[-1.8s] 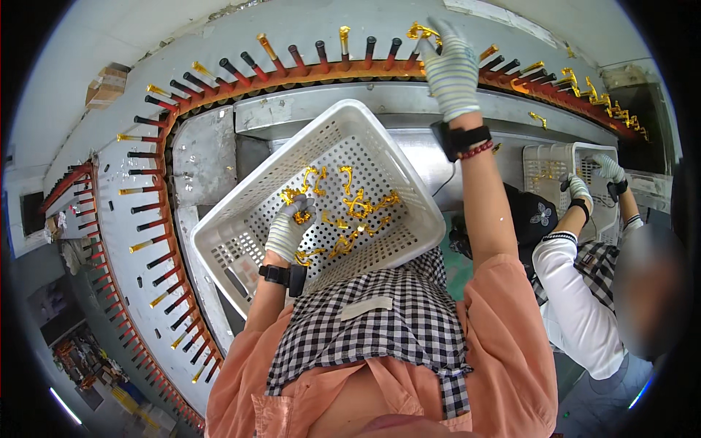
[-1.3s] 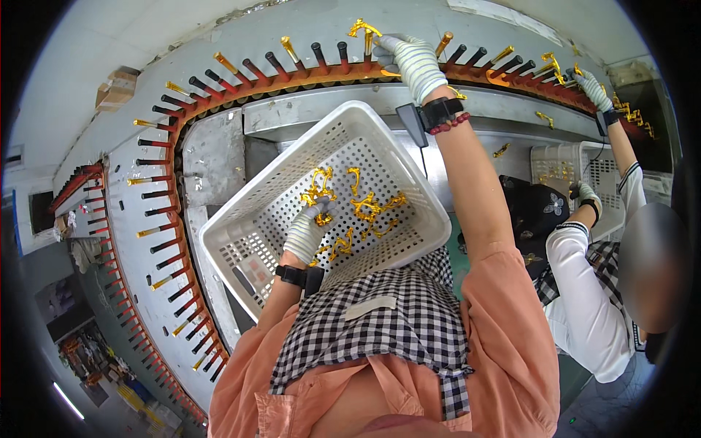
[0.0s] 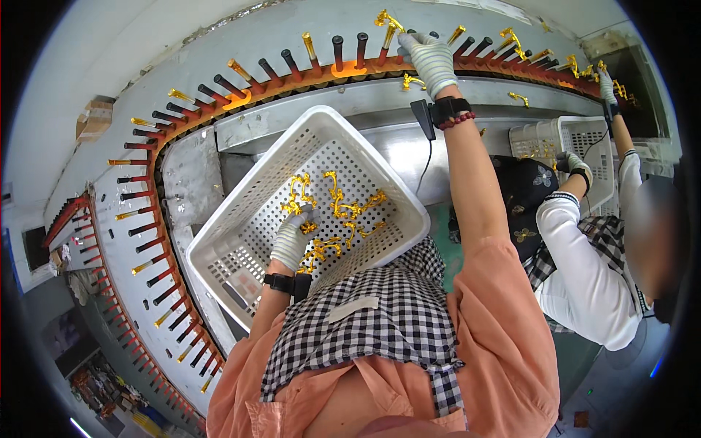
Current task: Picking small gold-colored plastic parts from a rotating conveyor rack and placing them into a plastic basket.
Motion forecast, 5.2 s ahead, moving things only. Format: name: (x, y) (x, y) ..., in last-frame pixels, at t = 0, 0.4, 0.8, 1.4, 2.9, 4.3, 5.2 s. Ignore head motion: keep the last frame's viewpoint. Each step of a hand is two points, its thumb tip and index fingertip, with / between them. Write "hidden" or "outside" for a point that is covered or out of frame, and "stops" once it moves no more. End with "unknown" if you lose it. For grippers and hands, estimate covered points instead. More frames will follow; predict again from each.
gold plastic handle: (390, 21) (345, 11) hidden hidden hidden hidden hidden
gold plastic handle: (513, 42) (513, 42) (321, 87) hidden hidden hidden hidden
gold plastic handle: (574, 66) (574, 66) (574, 66) (339, 150) hidden hidden hidden
gold plastic handle: hidden hidden hidden hidden (335, 33) (314, 27) (309, 68)
left hand: (304, 216)/(310, 207) (300, 219)/(307, 212) (303, 215)/(310, 208) (304, 215)/(310, 208) (251, 144)/(252, 136) (318, 47)/(293, 27) (280, 91)/(275, 75)
right hand: (401, 34)/(401, 39) (367, 31)/(356, 39) (372, 69)/(366, 51) (370, 133)/(359, 113) (343, 177)/(326, 160) (397, 205)/(387, 183) (396, 199)/(387, 180)

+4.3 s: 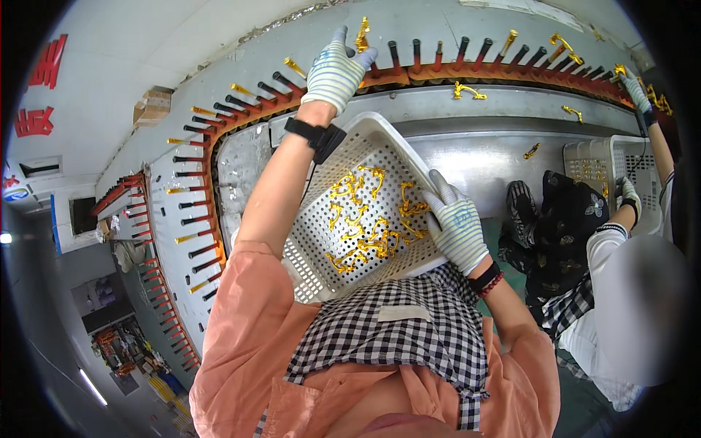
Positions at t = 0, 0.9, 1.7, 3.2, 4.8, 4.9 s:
gold plastic handle: (363, 35) (352, 79) (389, 151) (293, 180) hidden hidden
gold plastic handle: hidden hidden hidden hidden (468, 104) (504, 98)
left hand: (368, 54)/(345, 33) (328, 96)/(323, 82) (375, 131)/(381, 122) (292, 163)/(286, 158) (434, 99)/(434, 73) (444, 93)/(440, 64)
right hand: (435, 215)/(427, 192) (434, 209)/(427, 190) (435, 199)/(430, 179) (384, 123)/(368, 94) (484, 121)/(474, 119) (504, 115)/(495, 112)

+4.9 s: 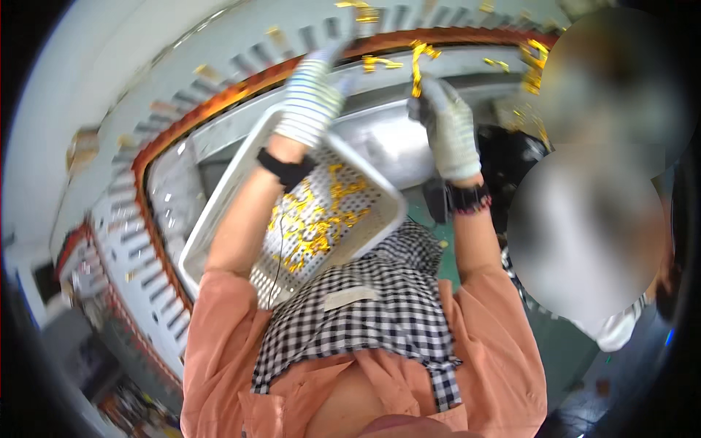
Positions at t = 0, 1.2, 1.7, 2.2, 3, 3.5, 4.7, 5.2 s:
gold plastic handle: (418, 65) (500, 57) (448, 55) (440, 61) (417, 74) stops
gold plastic handle: (358, 9) (214, 106) (226, 146) (214, 154) (202, 190) (212, 169) (216, 167) (223, 167)
gold plastic handle: hidden hidden hidden hidden (205, 131) (286, 174) hidden hidden
left hand: (352, 73)/(342, 43) (218, 122)/(197, 101) (243, 166)/(226, 135) (226, 173)/(225, 158) (218, 203)/(220, 192) (227, 186)/(231, 173) (230, 184)/(235, 173) (233, 186)/(235, 175)
right hand: (422, 82)/(412, 81) (495, 65)/(486, 65) (448, 59)/(449, 67) (370, 63)/(369, 45) (221, 105)/(193, 103) (292, 144)/(256, 144) (314, 80)/(295, 71) (419, 9)/outside

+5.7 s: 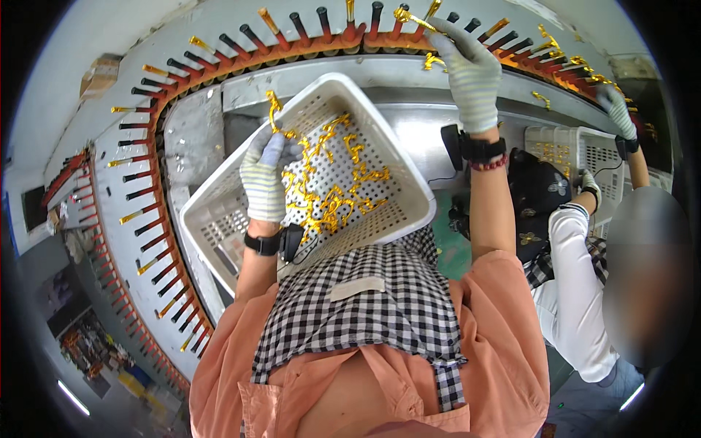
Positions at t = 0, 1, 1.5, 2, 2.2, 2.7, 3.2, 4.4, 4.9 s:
gold plastic handle: (274, 113) (286, 132) hidden hidden hidden (255, 146) (288, 138) (388, 117) (371, 128)
gold plastic handle: hidden hidden hidden hidden hidden hidden (379, 4) (246, 80) (336, 175)
left hand: (276, 137)/(280, 126) (281, 151)/(284, 146) (330, 205)/(326, 196) (336, 195)/(328, 190) (326, 202)/(318, 195) (273, 171)/(269, 178) (303, 166)/(287, 167) (234, 92)/(250, 65) (240, 89)/(235, 65)
right hand: (437, 38)/(434, 26) (455, 65)/(462, 42) unknown

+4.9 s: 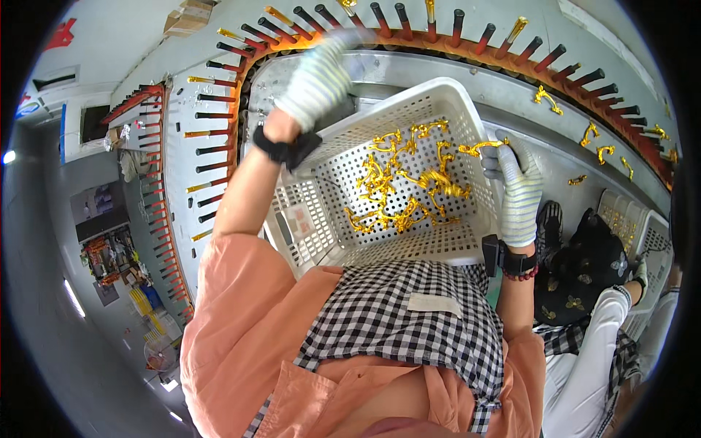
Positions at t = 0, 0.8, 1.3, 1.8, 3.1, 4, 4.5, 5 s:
white perforated plastic basket: (386, 184) (386, 184) (386, 184) (386, 184) (398, 171) (400, 177) stops
gold plastic handle: (482, 146) (497, 131) (508, 151) (454, 173) hidden hidden hidden hidden
gold plastic handle: hidden (258, 23) (278, 67) (264, 72) hidden hidden hidden hidden
gold plastic handle: hidden hidden hidden (627, 114) (499, 44) hidden hidden hidden
gold plastic handle: hidden hidden hidden hidden (524, 25) (397, 3) (466, 61) hidden
gold plastic handle: hidden hidden hidden hidden hidden (621, 85) (621, 85) (536, 28)
left hand: (372, 61)/(370, 36) (238, 28)/(239, 20) (277, 72)/(269, 70) (270, 85)/(259, 81) (400, 113)/(394, 97) (389, 14)/outside (417, 63)/(448, 22) (422, 136)/(444, 110)
right hand: (504, 149)/(499, 137) (517, 148)/(509, 132) (530, 166)/(525, 150) (481, 164)/(485, 139) (511, 53)/(511, 32) (483, 177)/(477, 152) (564, 64)/(594, 52) (532, 42)/(523, 40)

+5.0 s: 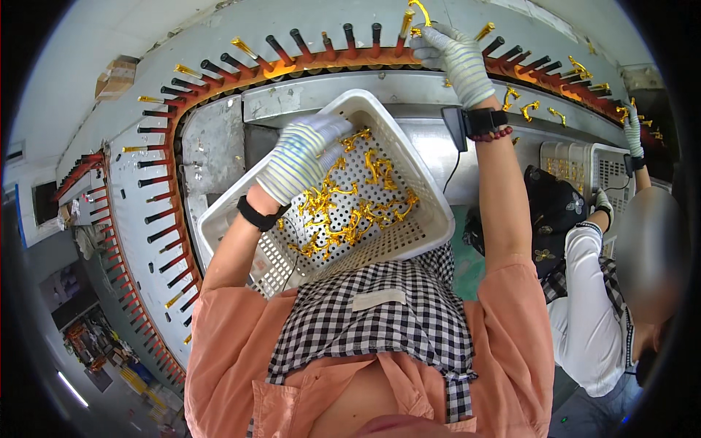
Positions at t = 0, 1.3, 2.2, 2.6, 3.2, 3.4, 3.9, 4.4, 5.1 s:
gold plastic handle: hidden (485, 42) (534, 154) (538, 157) (436, 160) (434, 161) (463, 102) (453, 93) (453, 93)
gold plastic handle: hidden hidden hidden hidden hidden hidden hidden (409, 20) (316, 30)
left hand: (338, 152)/(351, 123) (319, 126)/(312, 114) (316, 126)/(298, 114) (318, 127)/(299, 115) (464, 212)/(505, 186) (471, 181)/(482, 168) (485, 118)/(481, 117) (473, 96)/(463, 90) (319, 37)/(310, 13)
right hand: (427, 28)/(419, 29) (510, 65)/(495, 54) (559, 188)/(543, 138) (531, 181)/(534, 163) (465, 189)/(452, 190) (476, 179)/(454, 177) (497, 152)/(488, 145) (483, 154)/(476, 148) (415, 151)/(415, 135)

